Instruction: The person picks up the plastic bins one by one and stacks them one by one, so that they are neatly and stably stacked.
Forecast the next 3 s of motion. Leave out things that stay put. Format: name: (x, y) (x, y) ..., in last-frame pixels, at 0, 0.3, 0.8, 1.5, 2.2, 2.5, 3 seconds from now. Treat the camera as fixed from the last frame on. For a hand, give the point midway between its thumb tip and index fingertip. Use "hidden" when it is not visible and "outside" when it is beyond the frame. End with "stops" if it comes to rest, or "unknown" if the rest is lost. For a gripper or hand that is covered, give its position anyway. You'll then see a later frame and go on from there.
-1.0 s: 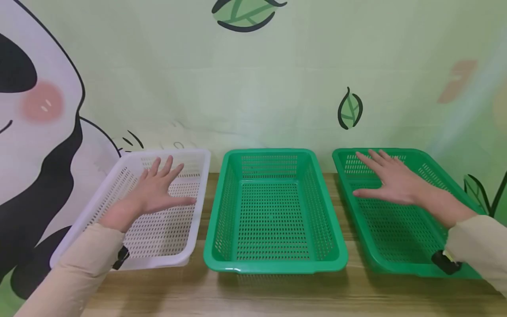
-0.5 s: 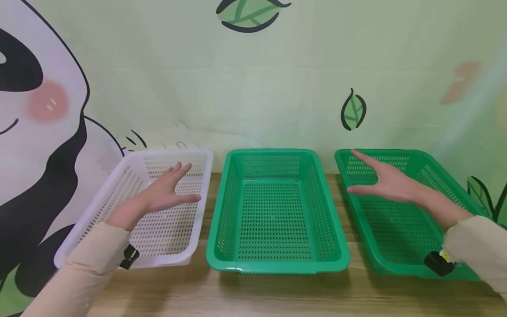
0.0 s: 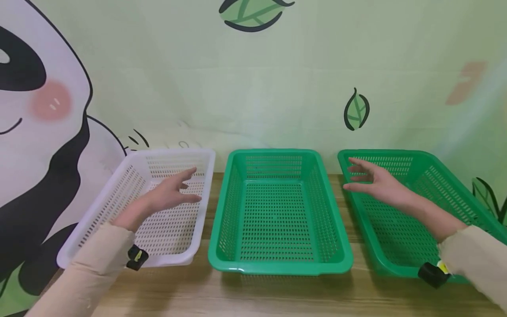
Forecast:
green perforated plastic bin: (277, 212) (277, 212) (277, 212) (277, 212) (278, 212) (277, 211) (267, 202)
left hand: (201, 180) (207, 183) (214, 188) (222, 198) (223, 204) (222, 204) (210, 192)
right hand: (337, 170) (329, 178) (324, 189) (324, 198) (325, 198) (324, 196) (318, 186)

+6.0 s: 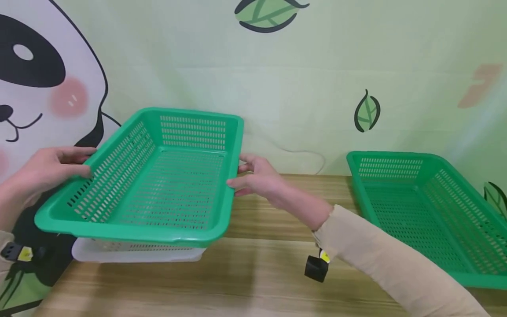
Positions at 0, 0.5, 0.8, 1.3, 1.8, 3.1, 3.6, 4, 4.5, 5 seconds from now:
green perforated plastic bin: (167, 180) (156, 180) (157, 184) (164, 196) (173, 204) (180, 210) (180, 210) (180, 210) (183, 209) (189, 207)
white perforated plastic bin: (139, 251) (139, 251) (139, 251) (139, 251) (139, 251) (139, 251) (139, 251) (153, 268) (156, 268) (165, 265)
left hand: (105, 162) (94, 165) (97, 170) (109, 184) (121, 192) (127, 198) (125, 198) (129, 198) (132, 198) (137, 196)
right hand: (229, 168) (219, 172) (217, 176) (220, 184) (226, 194) (226, 199) (228, 198) (226, 201) (228, 201) (233, 200)

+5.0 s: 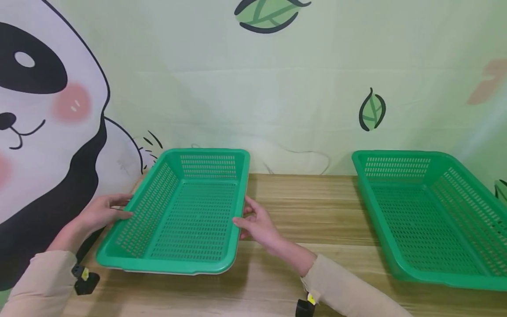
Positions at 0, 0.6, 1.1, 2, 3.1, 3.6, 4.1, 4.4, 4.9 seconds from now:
green perforated plastic bin: (193, 211) (199, 211) (205, 209) (216, 209) (231, 208) stops
white perforated plastic bin: (169, 272) (176, 271) (183, 270) (198, 269) (216, 267) stops
left hand: (141, 201) (148, 201) (155, 200) (167, 198) (181, 198) (180, 196) (226, 167) (272, 163) (335, 183)
right hand: (237, 203) (244, 203) (250, 203) (263, 203) (278, 203) (280, 204) (304, 202) (331, 190) (369, 174)

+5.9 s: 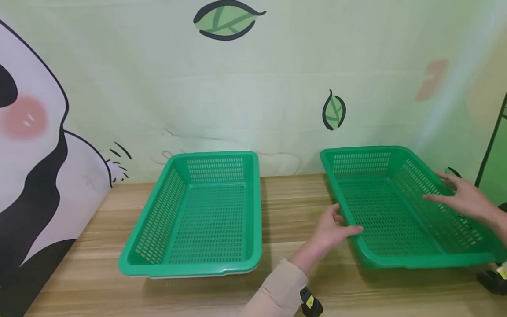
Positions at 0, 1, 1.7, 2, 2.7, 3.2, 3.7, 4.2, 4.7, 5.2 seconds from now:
darker green perforated plastic bin: (391, 208) (391, 208) (391, 207) (389, 207) (377, 199) (368, 195) (353, 192) (340, 187) (320, 184) (309, 181)
left hand: (339, 211) (340, 214) (339, 214) (336, 212) (322, 203) (310, 203) (291, 199) (274, 193) (252, 188) (242, 187)
right hand: (412, 180) (431, 191) (429, 190) (428, 188) (418, 179) (410, 174) (398, 168) (386, 162) (369, 159) (360, 155)

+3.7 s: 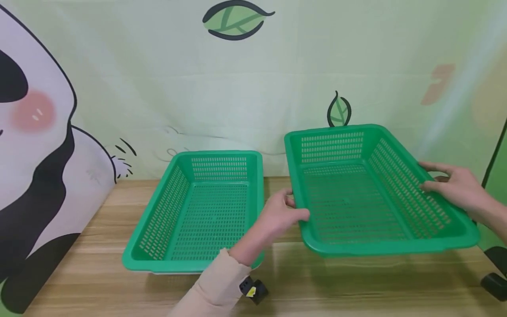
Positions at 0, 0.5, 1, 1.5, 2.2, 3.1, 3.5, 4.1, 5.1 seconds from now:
darker green perforated plastic bin: (358, 193) (345, 188) (327, 183) (316, 181) (295, 175) (256, 176) (243, 179) (221, 182) (203, 195)
left hand: (295, 199) (279, 193) (256, 187) (247, 185) (224, 180) (186, 181) (172, 182) (148, 187) (139, 198)
right hand: (402, 171) (390, 165) (373, 161) (365, 157) (345, 155) (311, 156) (297, 156) (275, 162) (256, 179)

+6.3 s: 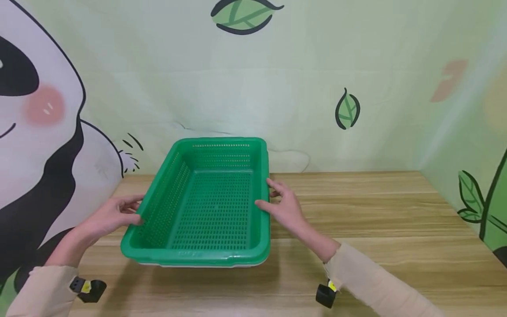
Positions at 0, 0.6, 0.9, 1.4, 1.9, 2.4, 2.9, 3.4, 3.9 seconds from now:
green perforated plastic bin: (200, 263) (200, 263) (200, 263) (201, 264) (208, 263) (216, 264) (228, 263) (239, 262) (251, 262)
white perforated plastic bin: (201, 267) (201, 267) (201, 267) (201, 266) (208, 266) (216, 266) (228, 267) (239, 266) (252, 266)
darker green perforated plastic bin: (211, 203) (213, 204) (214, 206) (214, 206) (220, 206) (227, 206) (235, 205) (244, 205) (254, 205)
left hand: (152, 203) (156, 205) (157, 206) (159, 202) (166, 200) (173, 200) (182, 201) (191, 201) (201, 202)
right hand: (258, 187) (259, 190) (260, 187) (259, 193) (265, 193) (273, 193) (281, 192) (290, 192) (299, 192)

